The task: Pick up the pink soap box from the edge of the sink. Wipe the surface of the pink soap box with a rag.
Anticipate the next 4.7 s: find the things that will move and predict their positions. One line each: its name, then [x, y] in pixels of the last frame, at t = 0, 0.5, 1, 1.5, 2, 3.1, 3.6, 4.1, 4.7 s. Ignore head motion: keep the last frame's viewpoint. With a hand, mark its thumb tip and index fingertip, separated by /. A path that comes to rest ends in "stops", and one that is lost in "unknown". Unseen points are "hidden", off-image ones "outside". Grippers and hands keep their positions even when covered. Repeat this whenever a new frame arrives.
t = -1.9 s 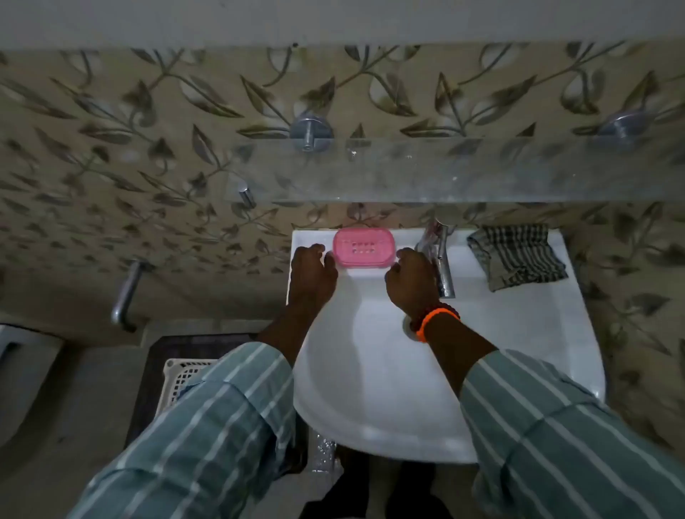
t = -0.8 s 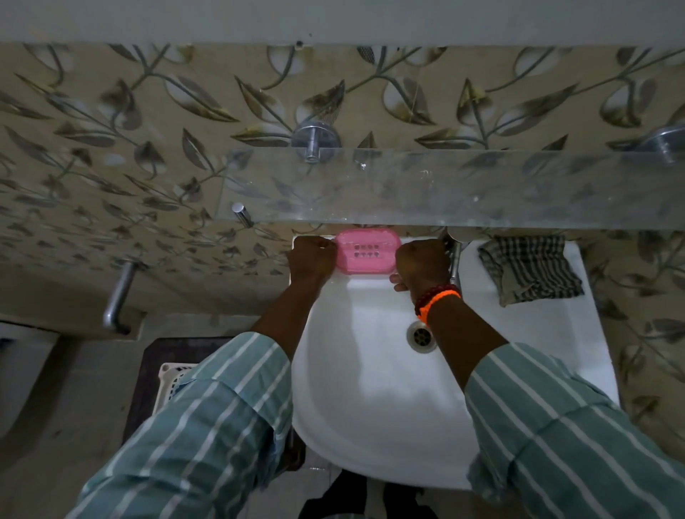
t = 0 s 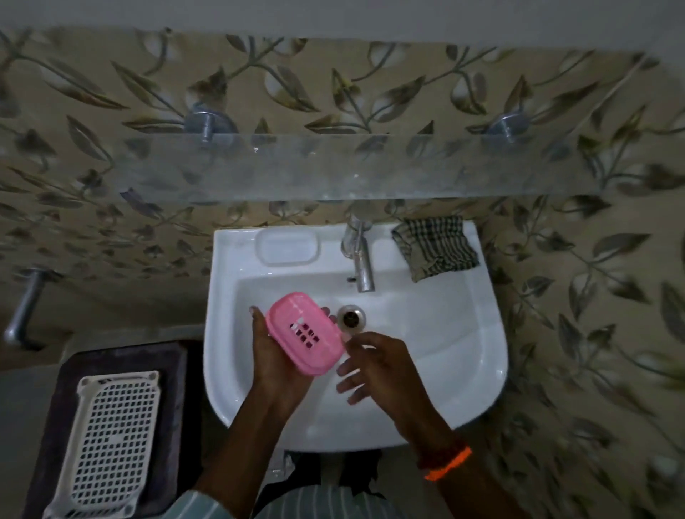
pink soap box: [305, 333] [354, 362] [370, 354] [376, 370] [333, 355] [329, 356] [323, 416] [310, 392] [308, 408]
checkered rag: [435, 246] [444, 238] [455, 264] [425, 344] [330, 416] [307, 427] [332, 392] [344, 420] [360, 383]
left hand: [257, 307]/[308, 305] [315, 317]/[367, 336] [326, 311]/[379, 329] [337, 312]/[396, 331] [303, 315]/[356, 324] [321, 329]/[361, 338] [332, 344]/[359, 364] [312, 324]/[345, 349] [321, 328]/[342, 366]
right hand: [342, 339]/[341, 345] [406, 246]/[422, 244] [476, 258]/[461, 255] [408, 349]/[410, 325] [344, 431]/[327, 391] [271, 423]/[309, 411] [338, 364]/[337, 355] [342, 433]/[319, 404] [373, 402]/[362, 373]

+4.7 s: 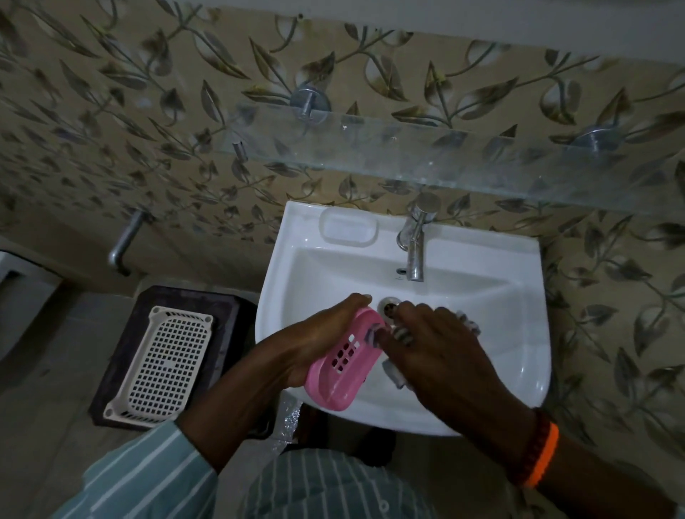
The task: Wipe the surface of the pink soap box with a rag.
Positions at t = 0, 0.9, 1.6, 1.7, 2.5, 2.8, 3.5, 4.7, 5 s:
pink soap box: [345, 360] [352, 355] [357, 343] [356, 337] [363, 331] [368, 321] [370, 327] [376, 335] [372, 356]
checkered rag: [394, 353] [382, 376] [384, 372] [374, 405] [388, 378] [368, 381] [373, 360] [380, 378] [395, 346]
left hand: [370, 293]/[380, 335] [372, 285]/[382, 329] [369, 278]/[382, 311] [363, 278]/[378, 310] [379, 268]/[398, 302] [356, 270]/[393, 284] [365, 275]/[403, 298] [364, 292]/[402, 317] [359, 289]/[397, 311]
right hand: [403, 372]/[398, 343] [388, 356]/[396, 362] [385, 388]/[377, 350] [374, 420]/[358, 388] [388, 403]/[370, 372] [362, 384]/[355, 374] [386, 393]/[384, 341] [370, 385]/[366, 350] [406, 340]/[406, 325]

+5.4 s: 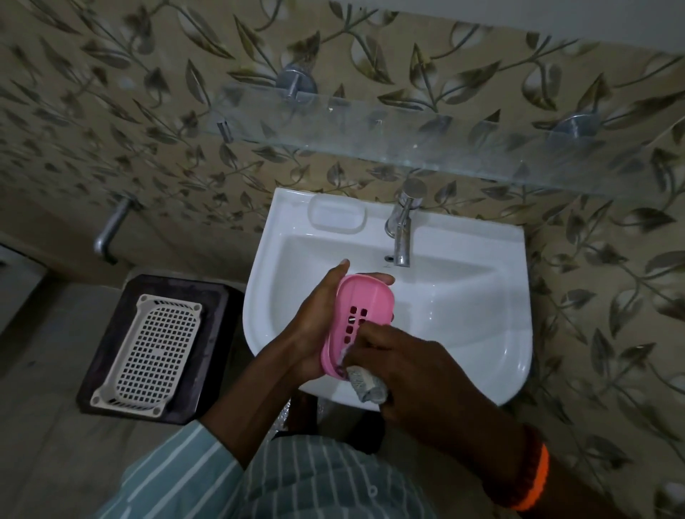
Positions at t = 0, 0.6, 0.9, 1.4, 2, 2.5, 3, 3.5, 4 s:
pink soap box: [356, 320] [347, 332] [351, 315] [358, 309] [357, 296] [358, 314] [351, 337] [355, 288] [350, 311]
checkered rag: [365, 382] [360, 351] [358, 381] [338, 384] [361, 359] [430, 304] [373, 284] [362, 361] [361, 315]
left hand: [342, 262]/[383, 285] [343, 266]/[382, 295] [339, 250]/[376, 275] [332, 245]/[384, 268] [323, 231]/[378, 257] [333, 239]/[381, 274] [335, 234]/[385, 267] [320, 220]/[375, 249] [335, 243]/[383, 272]
right hand: [358, 395]/[346, 364] [358, 370]/[353, 326] [355, 385]/[348, 360] [342, 380]/[339, 332] [364, 386]/[357, 337] [434, 280]/[440, 274] [368, 327]/[369, 288] [359, 341]/[329, 314] [359, 354]/[373, 298]

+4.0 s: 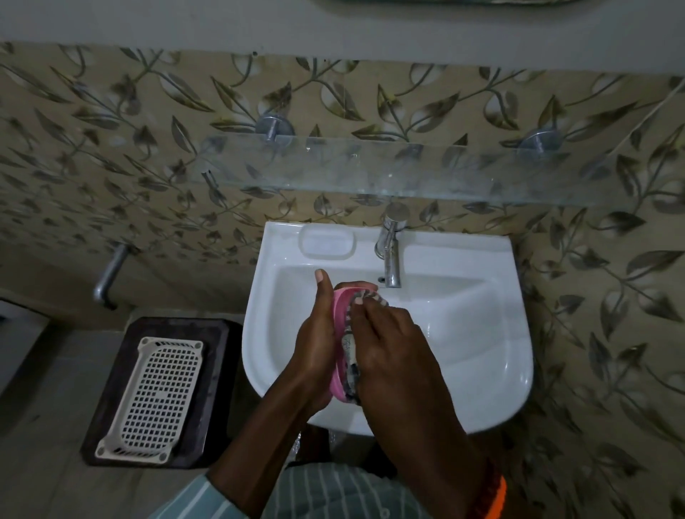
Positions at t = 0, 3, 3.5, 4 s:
pink soap box: [341, 340] hidden hidden [376, 354]
checkered rag: [353, 342] hidden [393, 339] [397, 350]

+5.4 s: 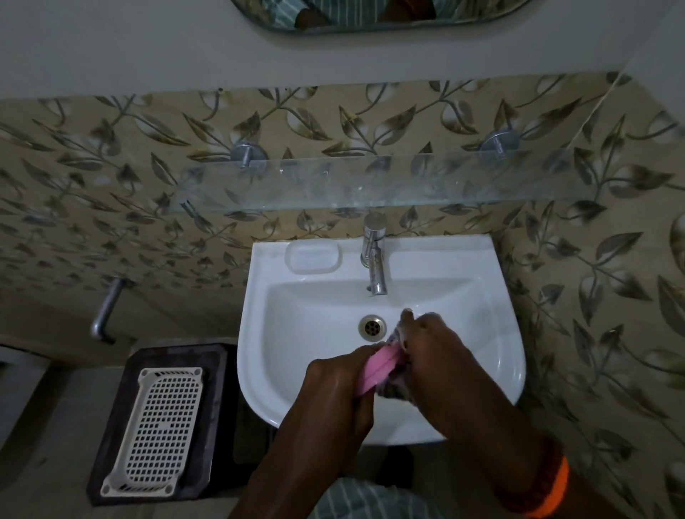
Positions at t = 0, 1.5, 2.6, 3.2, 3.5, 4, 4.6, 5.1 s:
pink soap box: [378, 368] [396, 333] [349, 352] [347, 350] [362, 361] [359, 365] [358, 366] [349, 365]
checkered rag: [396, 375] [364, 374] [394, 346] [393, 377] [398, 342] [401, 337] [410, 381] [395, 379]
left hand: [366, 371]/[393, 356] [340, 373]/[366, 376] [340, 363]/[350, 327] [338, 348]/[345, 328] [371, 358]/[371, 316] [355, 365]/[373, 329] [351, 368]/[365, 336] [355, 364]/[367, 364]
right hand: [403, 347]/[401, 310] [360, 396]/[336, 353] [391, 369]/[388, 313] [389, 338]/[393, 342] [402, 375]/[395, 324] [408, 368]/[394, 316] [414, 355]/[396, 288] [366, 355]/[358, 331]

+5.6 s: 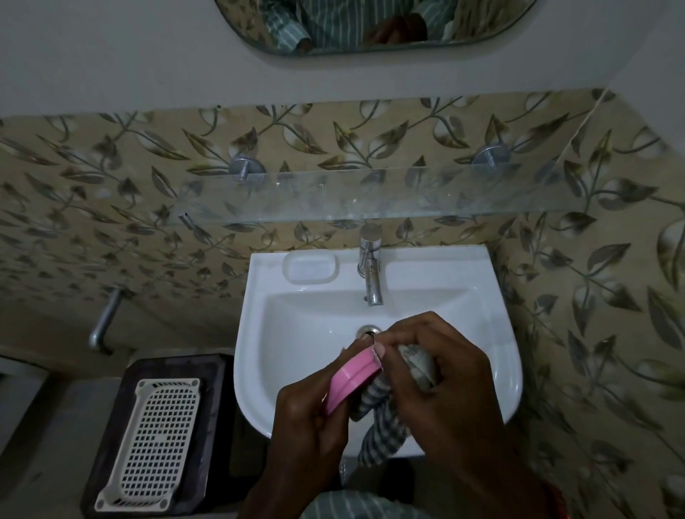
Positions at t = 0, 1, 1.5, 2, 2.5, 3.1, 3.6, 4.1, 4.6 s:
pink soap box: [352, 377] [362, 378] [359, 378] [365, 383] [385, 379] [392, 391] [420, 416] [409, 428] [365, 384]
checkered rag: [392, 398] [410, 406] [392, 406] [408, 399] [440, 385] [461, 389] [476, 397] [445, 383] [424, 364]
left hand: [348, 383]/[358, 356] [359, 365]/[359, 344] [366, 386]/[385, 349] [362, 388]/[371, 337] [361, 387]/[367, 342] [380, 396]/[384, 350] [421, 418]/[398, 344] [380, 378]/[402, 400] [328, 336]/[367, 346]
right hand: [385, 344]/[386, 340] [387, 377]/[397, 357] [364, 405]/[364, 373] [411, 395]/[382, 362] [436, 371]/[431, 340] [432, 379]/[441, 349] [445, 371]/[459, 363] [430, 386]/[432, 379] [397, 370]/[403, 350]

